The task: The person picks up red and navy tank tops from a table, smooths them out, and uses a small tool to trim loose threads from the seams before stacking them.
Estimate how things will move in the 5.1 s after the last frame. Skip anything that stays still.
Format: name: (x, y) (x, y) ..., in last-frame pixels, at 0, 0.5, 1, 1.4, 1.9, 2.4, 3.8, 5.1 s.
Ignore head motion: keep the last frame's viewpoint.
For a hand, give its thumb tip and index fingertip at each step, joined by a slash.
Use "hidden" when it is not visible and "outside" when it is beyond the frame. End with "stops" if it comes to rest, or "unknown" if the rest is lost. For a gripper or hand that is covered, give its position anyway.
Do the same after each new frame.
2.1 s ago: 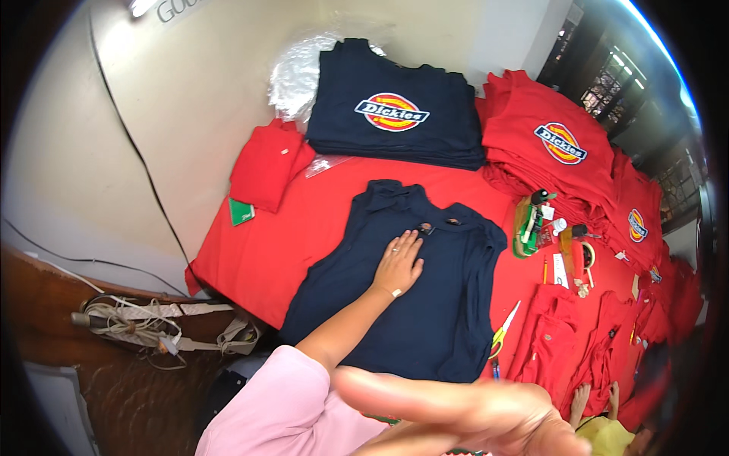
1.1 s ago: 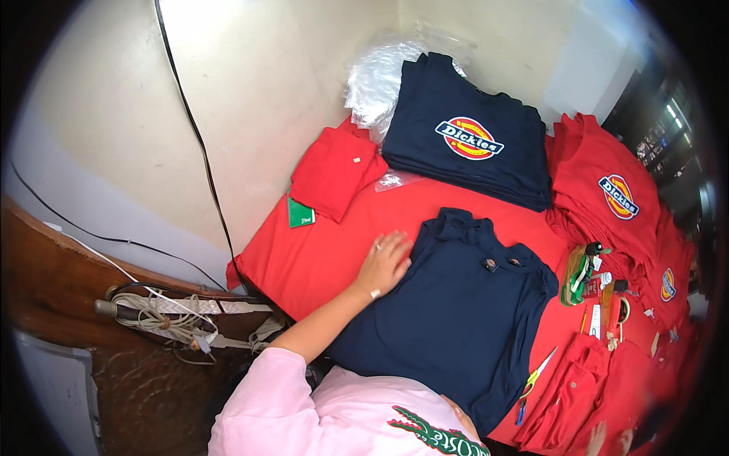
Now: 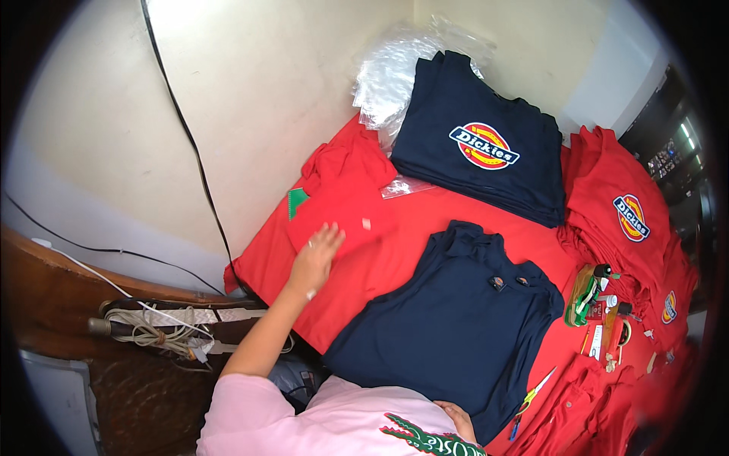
folded red tank top: (339, 219) (337, 246) (332, 136) (337, 160) (343, 157) stops
left hand: (328, 256)/(342, 232) (342, 241)/(340, 217) (337, 167)/(343, 132) (363, 172)/(358, 147) (421, 227)/(434, 208) (474, 285)/(490, 256) (372, 304)/(361, 296) (397, 378)/(413, 370)
right hand: (447, 408)/(435, 405) (448, 405)/(439, 403) (447, 402)/(434, 405) (444, 404)/(433, 411) (457, 365)/(453, 355) (495, 345)/(515, 321) (511, 403)/(519, 399) (508, 289)/(510, 283)

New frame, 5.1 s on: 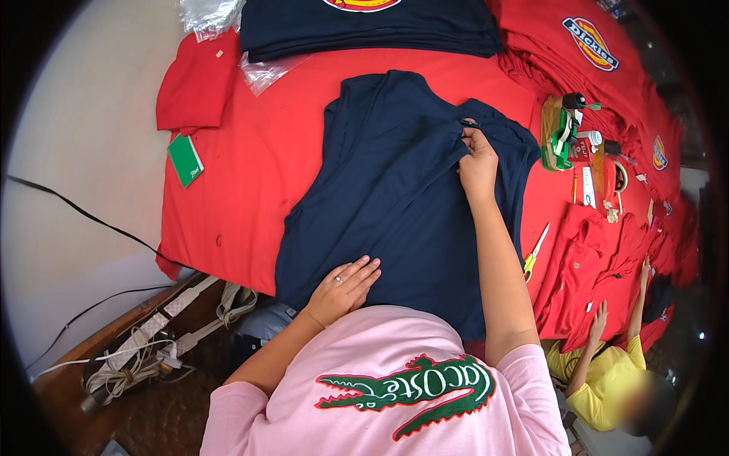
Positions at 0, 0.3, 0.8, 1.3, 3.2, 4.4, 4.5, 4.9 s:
left hand: (364, 288)/(376, 273) (364, 285)/(373, 268) (329, 239)/(324, 237) (290, 227)/(305, 247) (356, 266)/(355, 262) (307, 221)/(314, 228) (323, 230)/(325, 232) (307, 231)/(296, 220)
right hand: (455, 141)/(455, 133) (455, 144)/(459, 130) (450, 148)/(446, 132) (426, 101)/(428, 122) (476, 132)/(483, 125) (444, 89)/(440, 90) (464, 89)/(455, 89) (393, 77)/(391, 60)

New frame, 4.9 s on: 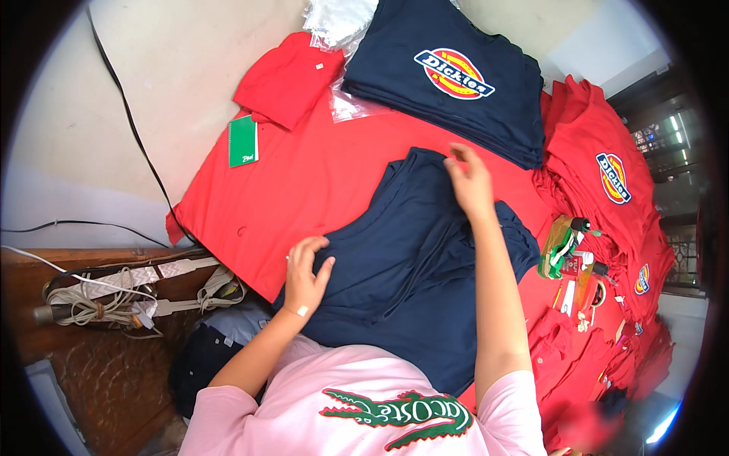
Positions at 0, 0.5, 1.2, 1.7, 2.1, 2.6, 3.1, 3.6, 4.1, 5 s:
bunch of unfolded navy tank tops: (410, 264) (410, 272) (414, 275) (420, 270) (411, 268) (418, 277) (418, 278) (413, 279) (418, 277) (419, 283)
left hand: (330, 258)/(326, 245) (322, 255)/(319, 248) (351, 323)/(355, 321) (326, 268)/(326, 253) (331, 253)/(324, 244) (356, 328)/(368, 322) (350, 318)/(363, 313) (356, 320)/(357, 313) (346, 266)/(340, 242) (350, 315)/(354, 315)
right hand: (451, 161)/(455, 146) (463, 182)/(463, 172) (494, 260)/(500, 253) (494, 201)/(493, 196) (433, 159)/(433, 146) (503, 262)/(500, 263) (496, 264)/(488, 271) (505, 266)/(506, 269) (455, 175)/(468, 156) (502, 273)/(503, 264)

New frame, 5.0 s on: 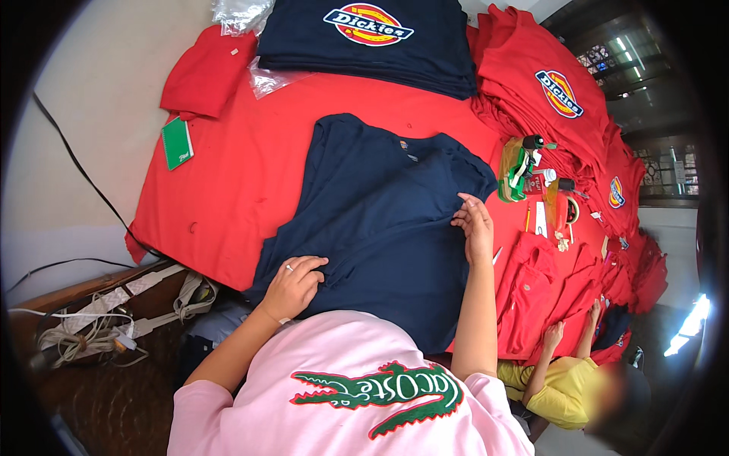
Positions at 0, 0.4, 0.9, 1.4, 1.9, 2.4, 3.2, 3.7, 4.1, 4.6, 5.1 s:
left hand: (315, 281)/(319, 279) (313, 274)/(313, 268) (290, 253)/(280, 249) (298, 273)/(296, 267) (302, 272)/(300, 267) (290, 266)/(274, 249) (299, 292)/(298, 291) (289, 265)/(282, 278) (289, 261)/(283, 263) (292, 257)/(282, 253) (312, 298)/(307, 296)
right hand: (462, 205)/(460, 195) (451, 175)/(458, 164) (396, 144)/(391, 130) (446, 208)/(451, 203) (450, 209)/(454, 201) (376, 147)/(370, 127) (445, 232)/(444, 229) (450, 218)/(448, 215) (435, 155)/(438, 147) (351, 142)/(344, 122) (405, 183)/(394, 152)

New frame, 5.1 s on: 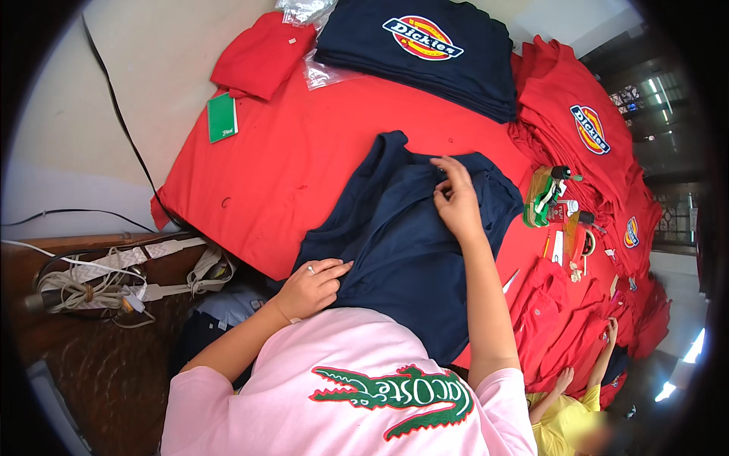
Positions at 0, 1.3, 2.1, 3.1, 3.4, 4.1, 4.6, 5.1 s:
bunch of unfolded navy tank tops: (406, 244) (408, 246) (404, 239) (418, 268) (416, 265) (413, 239) (401, 235) (407, 236)
left hand: (334, 290)/(331, 287) (331, 283)/(327, 280) (334, 274)/(333, 260) (327, 297)/(333, 294) (326, 298)/(336, 293) (378, 228)/(393, 204) (462, 187)/(474, 175) (463, 174)/(473, 167)
right hand: (441, 193)/(435, 163) (485, 263)/(493, 246) (464, 168)/(469, 159) (480, 254)/(485, 256) (485, 252)/(487, 246) (416, 214)/(405, 190) (455, 316)/(464, 315) (434, 310)/(450, 303)

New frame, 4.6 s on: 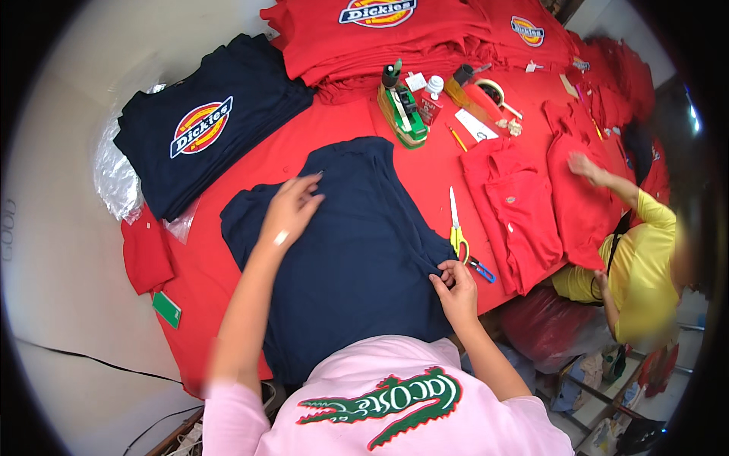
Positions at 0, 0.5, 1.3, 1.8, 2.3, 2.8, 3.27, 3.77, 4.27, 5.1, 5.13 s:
bunch of unfolded navy tank tops: (342, 260) (346, 257) (343, 258) (351, 263) (345, 261) (346, 246) (352, 242) (343, 246) (351, 256) (343, 256) (345, 256)
left hand: (319, 197)/(318, 177) (322, 178)/(324, 164) (304, 180)/(304, 162) (381, 165)/(368, 144) (367, 183)/(380, 181) unknown
right hand: (432, 282)/(440, 273) (410, 296)/(413, 280) (426, 300)/(427, 296) (437, 268)/(444, 260) (406, 296)/(405, 277) (401, 292)/(402, 277) (398, 291)/(403, 276) (400, 287)/(400, 277) (399, 294)/(400, 287) (426, 266)/(445, 262) (426, 265)/(444, 261)

